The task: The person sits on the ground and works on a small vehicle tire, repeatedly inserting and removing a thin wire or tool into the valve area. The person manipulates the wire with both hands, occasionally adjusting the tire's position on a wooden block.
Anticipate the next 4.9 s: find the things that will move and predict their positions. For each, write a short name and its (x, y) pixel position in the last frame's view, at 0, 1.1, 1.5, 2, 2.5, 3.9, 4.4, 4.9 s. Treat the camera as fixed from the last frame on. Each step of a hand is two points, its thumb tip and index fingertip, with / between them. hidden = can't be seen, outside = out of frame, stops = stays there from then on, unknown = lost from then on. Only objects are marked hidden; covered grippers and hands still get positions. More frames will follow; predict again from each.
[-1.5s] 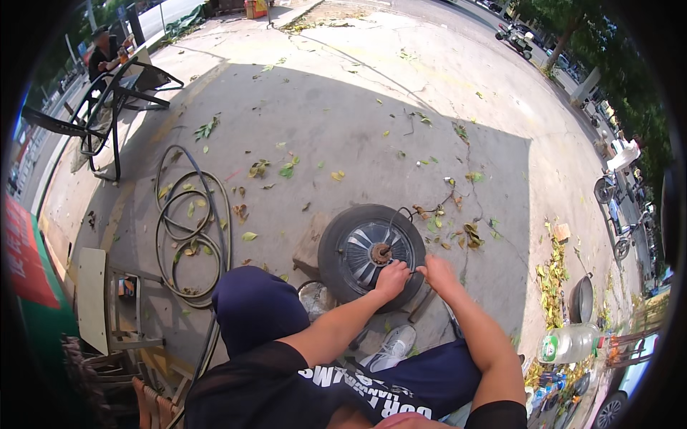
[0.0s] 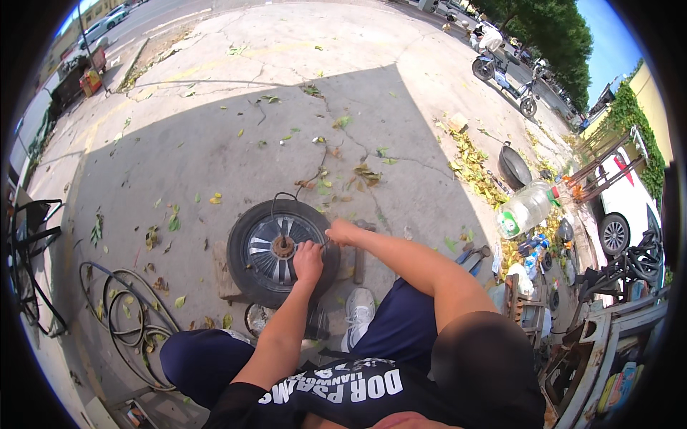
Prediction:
thin dark metal hex key: (324, 243) (320, 247) (319, 247) (325, 244) (320, 244) (324, 243) (322, 244) (312, 226)
left hand: (321, 250)/(319, 249) (318, 250)/(317, 249) (320, 248)/(318, 249) (324, 248)/(321, 249) (322, 250)/(319, 249) (323, 248)/(320, 249) (323, 248)/(320, 249) (309, 254)/(305, 251)
right hand: (326, 237)/(334, 242) (320, 251)/(328, 247) (323, 246)/(326, 244) (323, 234)/(330, 241) (326, 241)/(327, 238) (325, 244)/(335, 244) (323, 241)/(335, 244) (313, 219)/(322, 221)

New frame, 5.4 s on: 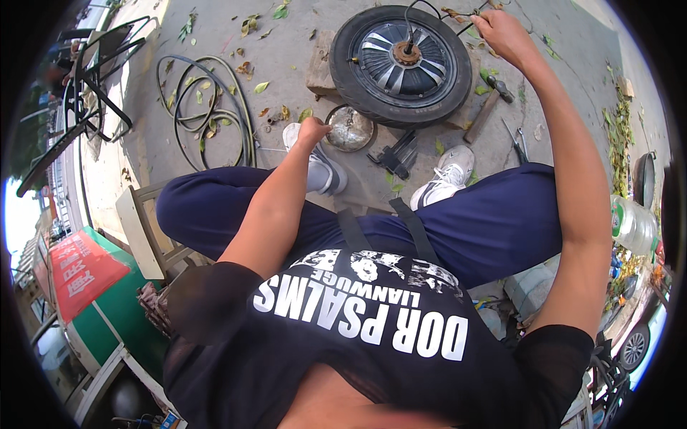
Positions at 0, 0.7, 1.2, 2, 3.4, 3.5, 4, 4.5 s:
thin dark metal hex key: (465, 29) (457, 41) (442, 46) (416, 57) (395, 15) (388, 13) (390, 21) (392, 22)
left hand: (330, 130)/(324, 130) (343, 140)/(342, 137) (329, 62)/(331, 61) (396, 74)/(400, 72) (387, 29)/(388, 26) (381, 25)/(381, 21) (388, 30)/(389, 28) (388, 30)/(388, 28)
right hand: (471, 16)/(488, 28) (460, 32)/(472, 38) (446, 41)/(454, 44) (428, 47)/(433, 50) (403, 5)/(407, 4) (393, 5)/(400, 5) (387, 9)/(393, 11) (395, 16)/(399, 14)

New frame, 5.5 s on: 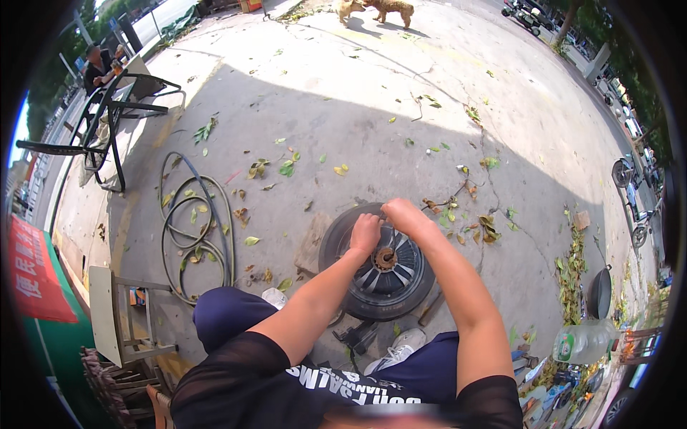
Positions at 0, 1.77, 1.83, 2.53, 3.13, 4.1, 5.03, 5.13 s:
right hand: (390, 219)/(389, 216) (381, 217)/(389, 218) (380, 215)/(389, 217) (385, 217)/(389, 212) (381, 213)/(391, 215) (385, 205)/(387, 209) (378, 219)/(384, 216) (375, 216)/(381, 215)

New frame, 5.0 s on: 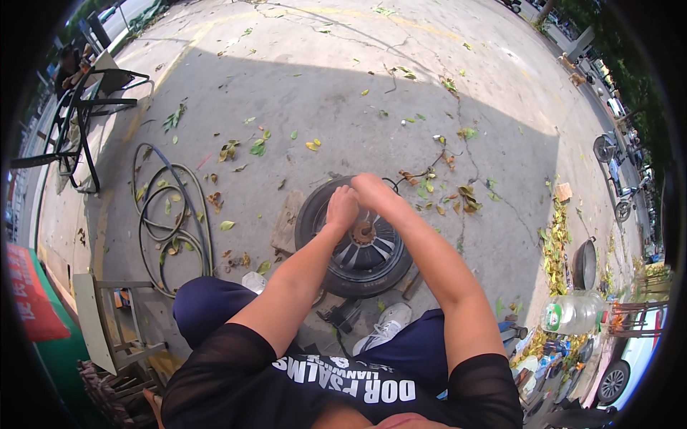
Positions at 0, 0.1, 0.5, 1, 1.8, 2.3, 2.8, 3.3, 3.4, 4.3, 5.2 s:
right hand: (353, 193)/(358, 190) (349, 190)/(356, 189) (362, 177)/(364, 184) (358, 189)/(363, 188) (354, 189)/(357, 187) (358, 188)/(360, 185) (351, 187)/(354, 188) (353, 188)/(355, 187) (353, 183)/(356, 184) (351, 187)/(355, 188) (356, 176)/(357, 179)

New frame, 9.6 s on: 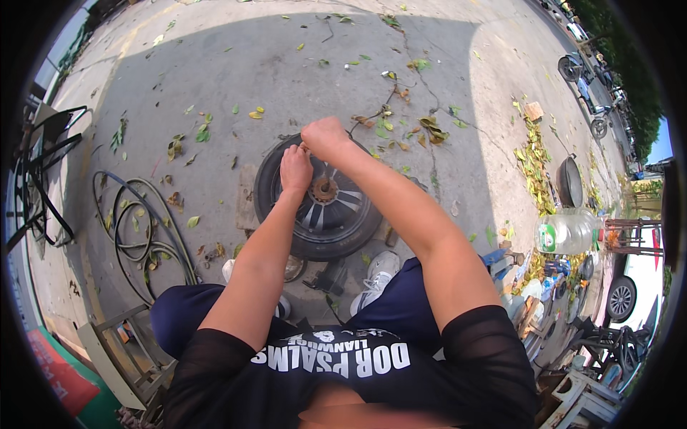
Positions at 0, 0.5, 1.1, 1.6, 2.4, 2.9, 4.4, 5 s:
thin dark metal hex key: (306, 148) hidden hidden hidden hidden (309, 147) (298, 131) (320, 187)
left hand: (309, 152)/(305, 150) (306, 154)/(304, 150) (308, 154)/(307, 152) (309, 156)/(307, 154) (309, 157)/(307, 156) (310, 151)/(307, 151) (276, 150)/(274, 150) (274, 258)/(274, 255)
right hand: (311, 144)/(314, 142) (307, 147)/(312, 149) (310, 148)/(313, 150) (309, 150)/(314, 151) (306, 149)/(312, 151) (310, 145)/(313, 143) (310, 125)/(308, 123) (357, 165)/(352, 176)

